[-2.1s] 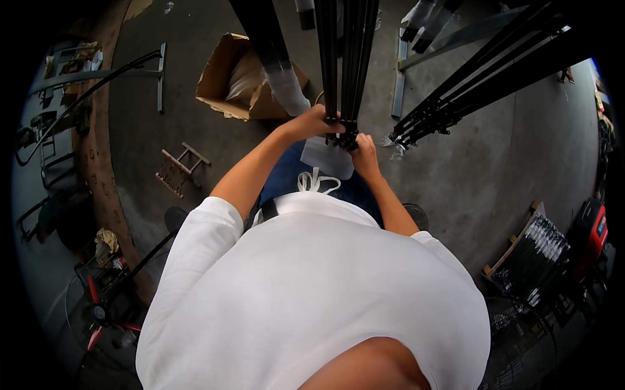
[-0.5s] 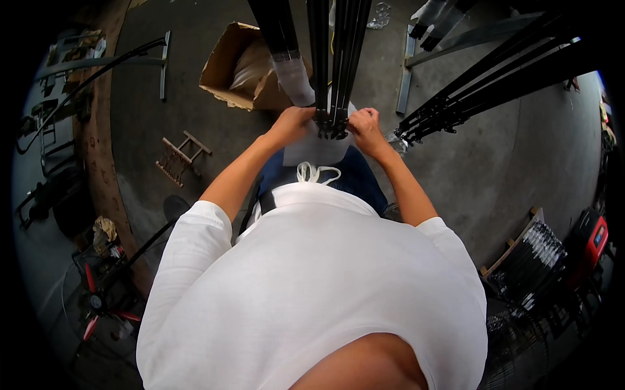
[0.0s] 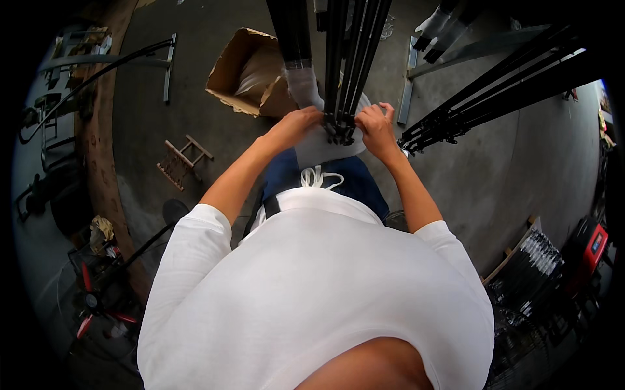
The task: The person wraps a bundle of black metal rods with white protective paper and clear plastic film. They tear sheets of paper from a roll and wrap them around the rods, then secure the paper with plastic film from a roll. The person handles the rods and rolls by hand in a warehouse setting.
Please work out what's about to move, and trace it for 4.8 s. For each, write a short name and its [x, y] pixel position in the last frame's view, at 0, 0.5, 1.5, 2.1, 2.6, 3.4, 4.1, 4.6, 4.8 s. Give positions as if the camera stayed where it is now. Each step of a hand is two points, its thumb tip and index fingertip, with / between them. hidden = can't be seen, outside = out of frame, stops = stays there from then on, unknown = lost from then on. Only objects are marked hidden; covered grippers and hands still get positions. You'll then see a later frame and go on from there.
bundle of black metal rods: [352, 66] [345, 60] [328, 49] [322, 52] [325, 52] [332, 56] [352, 65] [345, 64] [357, 69]
white protective paper sheet: [324, 146] [317, 134] [318, 135] [320, 133] [328, 131] [328, 141] [329, 142] [335, 138] [332, 145]
left hand: [313, 126]/[322, 121] [303, 116]/[311, 113] [316, 122]/[307, 101] [323, 128]/[330, 116] [331, 130]/[332, 119] [342, 127]/[343, 118] [332, 134]/[358, 120] [326, 138]/[357, 125] [340, 141]/[369, 131]
right hand: [359, 122]/[358, 122] [353, 117]/[353, 117] [336, 120]/[336, 112] [338, 122]/[345, 114] [358, 119]/[361, 115] [340, 139]/[342, 136] [313, 151]/[321, 149] [312, 161]/[320, 157] [292, 153]/[299, 149]

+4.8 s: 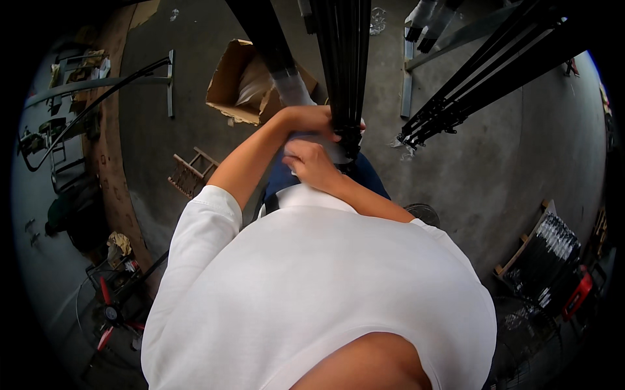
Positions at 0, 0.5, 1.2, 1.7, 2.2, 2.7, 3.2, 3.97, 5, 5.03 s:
bundle of black metal rods: [344, 70] [339, 67] [323, 70] [329, 67] [327, 63] [326, 62] [317, 64] [293, 62] [310, 58] [309, 57]
white protective paper sheet: [327, 147] [319, 144] [316, 152] [345, 146] [322, 147] [333, 146] [333, 147] [320, 138] [309, 173] [313, 173]
left hand: [335, 143]/[363, 129] [343, 133]/[361, 119] [336, 136]/[345, 131] [331, 144]/[349, 125] [308, 131]/[316, 127] [318, 131]/[314, 114] [318, 140]/[312, 124] [316, 130]/[310, 121] [319, 154]/[310, 156] [324, 150]/[317, 154]
right hand: [290, 159]/[295, 154] [351, 157]/[351, 149] [352, 119]/[352, 117] [359, 118]/[357, 113] [346, 121]/[346, 121] [347, 118]/[345, 114] [340, 132]/[334, 121] [341, 128]/[342, 114] [320, 142]/[317, 131] [321, 142]/[317, 131]

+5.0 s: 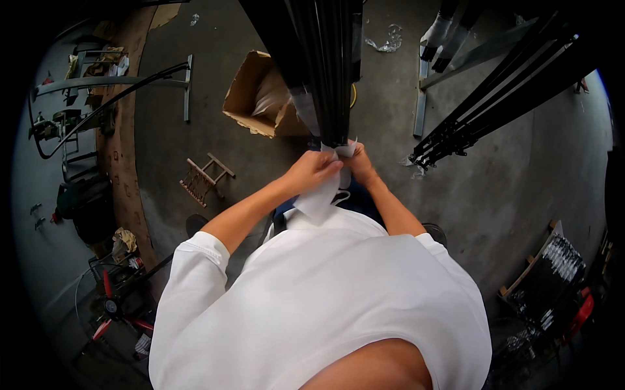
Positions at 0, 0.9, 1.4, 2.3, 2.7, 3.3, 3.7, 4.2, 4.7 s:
bundle of black metal rods: [327, 74] [315, 72] [321, 77] [334, 76] [344, 71] outside outside outside [353, 38]
white protective paper sheet: [324, 188] [352, 146] [348, 155] [340, 168] [340, 167] [336, 165] [334, 161] [338, 160] [333, 168]
left hand: [337, 167]/[330, 170] [338, 164]/[348, 147] [337, 153]/[338, 144] [331, 167]/[339, 145] [324, 149]/[331, 142] [336, 156]/[341, 144] [334, 150]/[338, 144] [335, 151]/[337, 142] [332, 153]/[329, 146]
right hand: [334, 158]/[331, 147] [353, 150]/[345, 140] [363, 153]/[362, 148] [328, 145]/[321, 150] [340, 137]/[335, 135] [332, 156]/[331, 146] [371, 56]/[369, 46] unknown

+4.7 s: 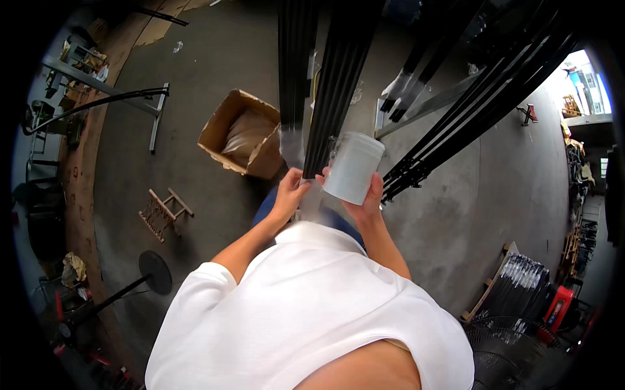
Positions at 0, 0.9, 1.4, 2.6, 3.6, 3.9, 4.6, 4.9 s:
bundle of black metal rods: [337, 88] [348, 118] [352, 115] [360, 104] [367, 103] [374, 101] [332, 34] [320, 34]
white protective paper sheet: [311, 198] [320, 200] [325, 201] hidden hidden hidden hidden [324, 195]
roll of clear plastic film: [353, 168] [343, 199] [352, 205] [339, 190] [345, 189] [347, 187] [339, 190] [362, 181]
left hand: [310, 185]/[307, 179] [321, 199]/[324, 194] [321, 192]/[320, 189] [321, 180]/[327, 178] [330, 167]/[329, 168] [337, 162]/[338, 170] [326, 179]/[331, 179] [317, 175]/[312, 181]
right hand: [379, 173]/[343, 150] [363, 197]/[342, 189] [358, 208]/[355, 197] [330, 208]/[348, 180] [338, 198]/[356, 179] [338, 198]/[354, 177] [328, 195]/[344, 173] [345, 181]/[367, 164]

